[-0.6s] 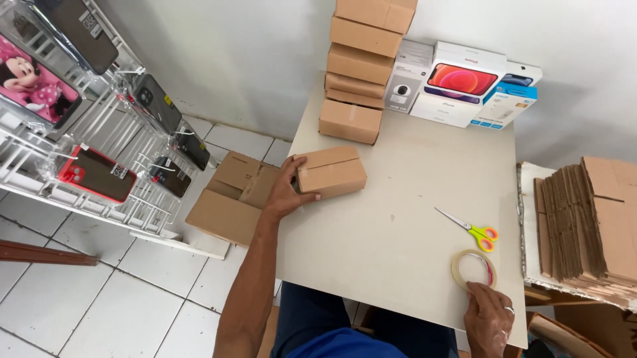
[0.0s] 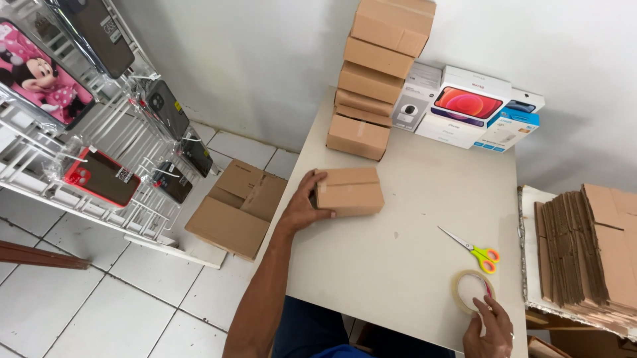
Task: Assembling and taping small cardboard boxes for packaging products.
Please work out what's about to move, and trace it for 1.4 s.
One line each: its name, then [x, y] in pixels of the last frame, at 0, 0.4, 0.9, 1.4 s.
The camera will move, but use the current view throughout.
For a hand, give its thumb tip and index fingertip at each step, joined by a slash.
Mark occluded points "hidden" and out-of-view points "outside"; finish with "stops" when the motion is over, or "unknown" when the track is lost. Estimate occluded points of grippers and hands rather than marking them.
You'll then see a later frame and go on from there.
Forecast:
small taped cardboard box: [349, 191] [364, 214] [352, 175] [359, 104]
left hand: [334, 216]/[326, 175] [341, 239]/[343, 191] [333, 198]/[322, 155] [342, 114]/[325, 96]
right hand: [482, 316]/[476, 301] [399, 224]/[404, 213] [373, 181]/[387, 176] [377, 103]/[394, 110]

